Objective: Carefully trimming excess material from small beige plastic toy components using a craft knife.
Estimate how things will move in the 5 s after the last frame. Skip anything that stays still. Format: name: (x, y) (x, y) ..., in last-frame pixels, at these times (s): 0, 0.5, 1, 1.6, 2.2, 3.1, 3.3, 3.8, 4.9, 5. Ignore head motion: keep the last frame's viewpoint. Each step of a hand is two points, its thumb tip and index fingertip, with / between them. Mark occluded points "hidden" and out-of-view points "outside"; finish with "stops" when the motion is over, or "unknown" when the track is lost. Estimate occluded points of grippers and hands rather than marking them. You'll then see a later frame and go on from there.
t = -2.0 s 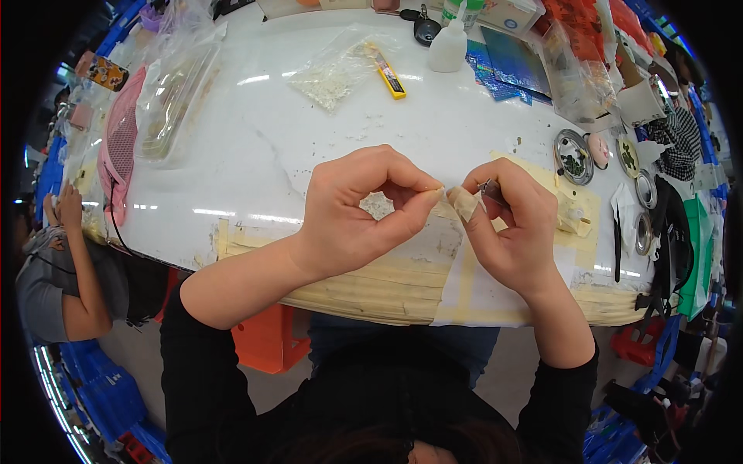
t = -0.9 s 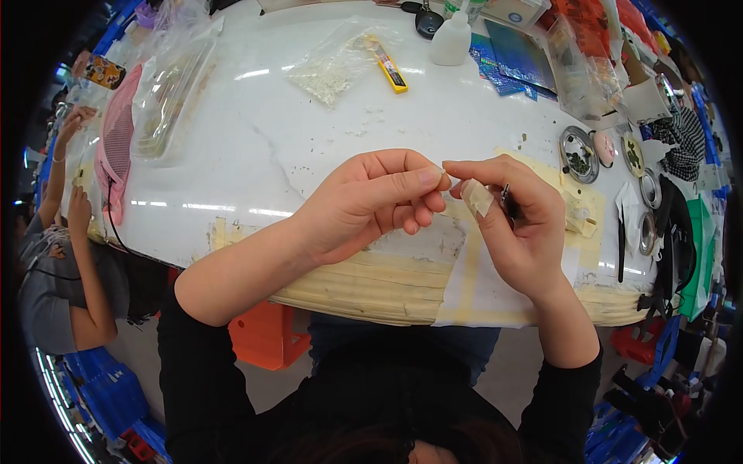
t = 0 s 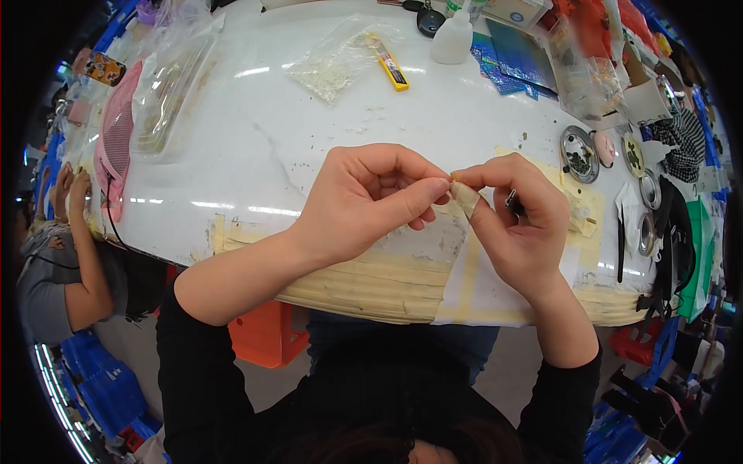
metal craft knife blade: (512, 201) (509, 205) (509, 196) (504, 199) (476, 188) (474, 191) (474, 189) (472, 192) (480, 187) (481, 187)
small beige plastic part: (450, 181) (449, 181) (444, 182) (449, 185) (451, 190) (451, 192) (451, 192) (449, 193) (397, 125) hidden
left hand: (435, 188)/(442, 186) (433, 182)/(437, 186) (431, 181)/(434, 187) (427, 198)/(436, 187) (427, 195)/(439, 184) (426, 193)/(439, 184) (426, 195)/(440, 184) (425, 194)/(440, 184) (391, 130)/(389, 126) (372, 121)/(372, 116)
right hand: (475, 199)/(463, 184) (478, 204)/(456, 176) (467, 199)/(462, 181) (468, 202)/(463, 188) (444, 200)/(487, 197) (458, 201)/(483, 199) (457, 197)/(486, 197) (458, 201)/(480, 196) (448, 197)/(489, 198) (451, 196)/(491, 197)

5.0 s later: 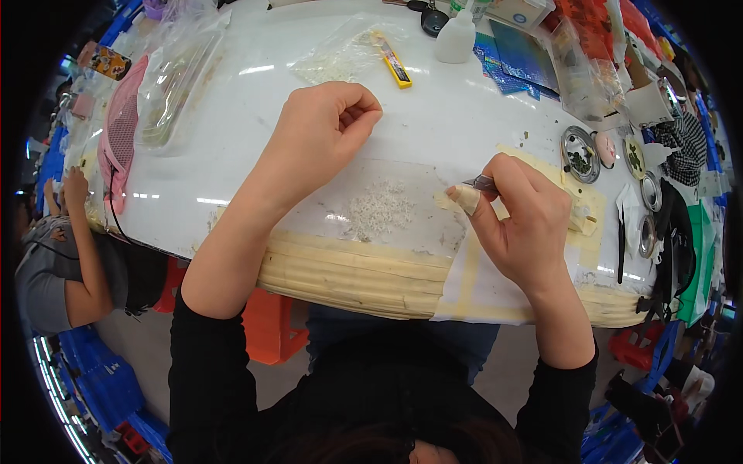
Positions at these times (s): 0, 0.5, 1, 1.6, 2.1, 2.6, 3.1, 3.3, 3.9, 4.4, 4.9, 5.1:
metal craft knife blade: (482, 183) (484, 182) (482, 182) (485, 183) (500, 203) (485, 201) (483, 177) (478, 184) (473, 184) stops
small beige plastic part: hidden hidden (411, 153) (430, 150) (448, 178) (453, 179) (450, 176) (450, 180) (450, 183) stops
left hand: (375, 117)/(375, 113) (399, 166)/(394, 161) (403, 160)/(397, 152) (427, 160)/(418, 165) (442, 167)/(444, 187) (428, 190)/(445, 177) (426, 180)/(439, 172) (425, 176)/(439, 170) unknown
right hand: (453, 192)/(492, 194) (455, 187)/(495, 194) (455, 187)/(492, 192) (461, 187)/(485, 187) (473, 203)/(466, 181) (479, 194)/(472, 175) (459, 194)/(485, 183) (445, 192)/(493, 193) (459, 191)/(490, 195) (463, 187)/(494, 197) (458, 190)/(490, 198) (456, 198)/(484, 197)

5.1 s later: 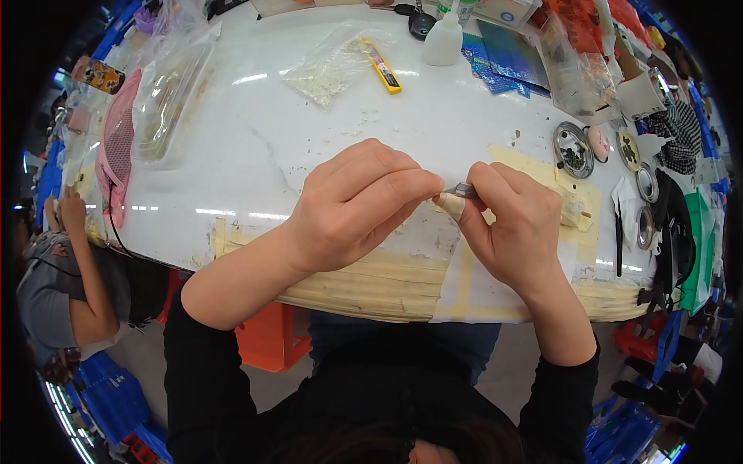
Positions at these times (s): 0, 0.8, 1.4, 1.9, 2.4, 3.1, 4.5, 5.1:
metal craft knife blade: (463, 190) (466, 189) (465, 191) (470, 190) (475, 186) (466, 187) (487, 189) (514, 224)
small beige plastic part: (442, 190) (443, 192) (444, 193) (441, 182) (435, 168) (443, 186) (445, 182) (469, 188)
right hand: (450, 201)/(477, 199) (448, 197)/(479, 198) (453, 203)/(473, 198) (441, 200)/(487, 201) (434, 203)/(489, 200) (451, 197)/(480, 196) (465, 194)/(473, 183) (478, 194)/(475, 183)

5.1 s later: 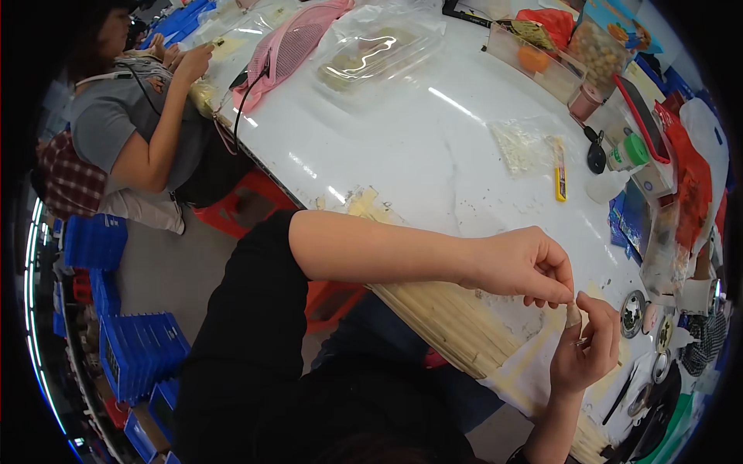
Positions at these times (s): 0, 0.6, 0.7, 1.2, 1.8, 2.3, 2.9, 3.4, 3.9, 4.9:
metal craft knife blade: (584, 341) (574, 332) (566, 332) (571, 327) (606, 316) (595, 311) (559, 308) (571, 323) (571, 327) (573, 295)
small beige plastic part: (574, 300) (574, 290) (572, 287) (566, 274) hidden hidden hidden hidden hidden hidden
small beige plastic part: hidden hidden hidden hidden hidden (536, 295) (554, 277) (563, 281) stops
left hand: (567, 301)/(562, 302) (566, 288)/(571, 293) (564, 283)/(571, 285) (558, 276)/(561, 275) (556, 245)/(560, 241) (523, 289)/(533, 286) (555, 267)/(545, 277) (561, 272)/(555, 285) (561, 274)/(557, 286) (550, 283)/(562, 280)
right hand: (573, 308)/(579, 300) (574, 296)/(585, 289) (571, 306)/(582, 280) (563, 314)/(577, 273) (587, 305)/(596, 278) (581, 302)/(589, 283) (557, 302)/(568, 289) (564, 308)/(574, 283) (564, 303)/(575, 280) (547, 300)/(573, 300)

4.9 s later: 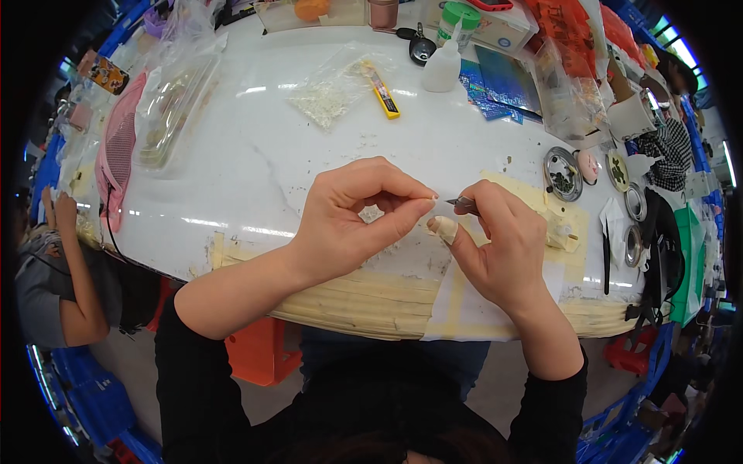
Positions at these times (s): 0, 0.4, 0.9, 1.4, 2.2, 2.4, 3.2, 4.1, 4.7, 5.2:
metal craft knife blade: (463, 204) (463, 207) (459, 211) (458, 210) (455, 212) (456, 210) (465, 199) (478, 209) (478, 209) (484, 199)
small beige plastic part: (437, 198) (437, 205) (434, 210) (433, 210) (432, 211) (432, 210) (431, 205) (436, 219) (434, 214) (378, 152)
left hand: (418, 212)/(429, 202) (415, 211)/(427, 204) (413, 210)/(428, 202) (410, 211)/(430, 202) (406, 210)/(428, 202) (406, 210)/(428, 202) (418, 210)/(420, 208) (415, 222)/(428, 217) (423, 220)/(422, 220) (375, 158)/(372, 155)
right hand: (436, 227)/(466, 210) (443, 219)/(474, 213) (447, 216)/(480, 219) (457, 217)/(480, 219) (459, 219)/(476, 219) (461, 218)/(477, 219) (453, 214)/(470, 208) (447, 223)/(448, 224) (449, 221)/(447, 223) (456, 213)/(454, 218)

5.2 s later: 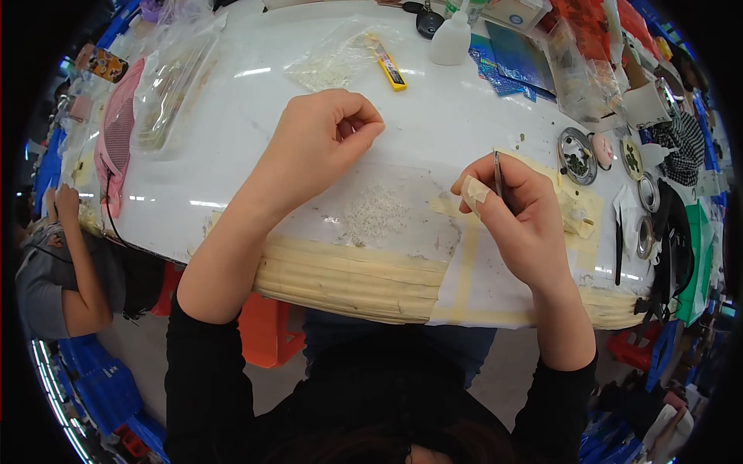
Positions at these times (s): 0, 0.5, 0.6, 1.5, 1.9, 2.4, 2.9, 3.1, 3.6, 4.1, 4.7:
metal craft knife blade: (498, 176) (503, 174) (502, 174) (493, 202) (490, 204) (497, 223) (513, 206) (510, 198) (511, 202) (472, 189) (465, 193)
small beige plastic part: hidden hidden (413, 186) (433, 168) (444, 179) (445, 191) (446, 197) (446, 181) (448, 186) (445, 190) (446, 192)
left hand: (380, 131)/(377, 129) (402, 178)/(403, 170) (403, 185)/(403, 175) (430, 161)/(427, 189) (434, 177)/(438, 188) (434, 199)/(439, 197) (433, 198)/(435, 200) (429, 186)/(438, 186) (424, 197)/(438, 187) stops
right hand: (467, 190)/(464, 196) (472, 185)/(465, 186) (471, 185)/(464, 186) (466, 204)/(458, 181) (465, 206)/(458, 184) (476, 211)/(445, 178) (471, 209)/(451, 189) (465, 202)/(454, 181) (470, 202)/(457, 183) (440, 204)/(482, 195) (451, 202)/(481, 199)

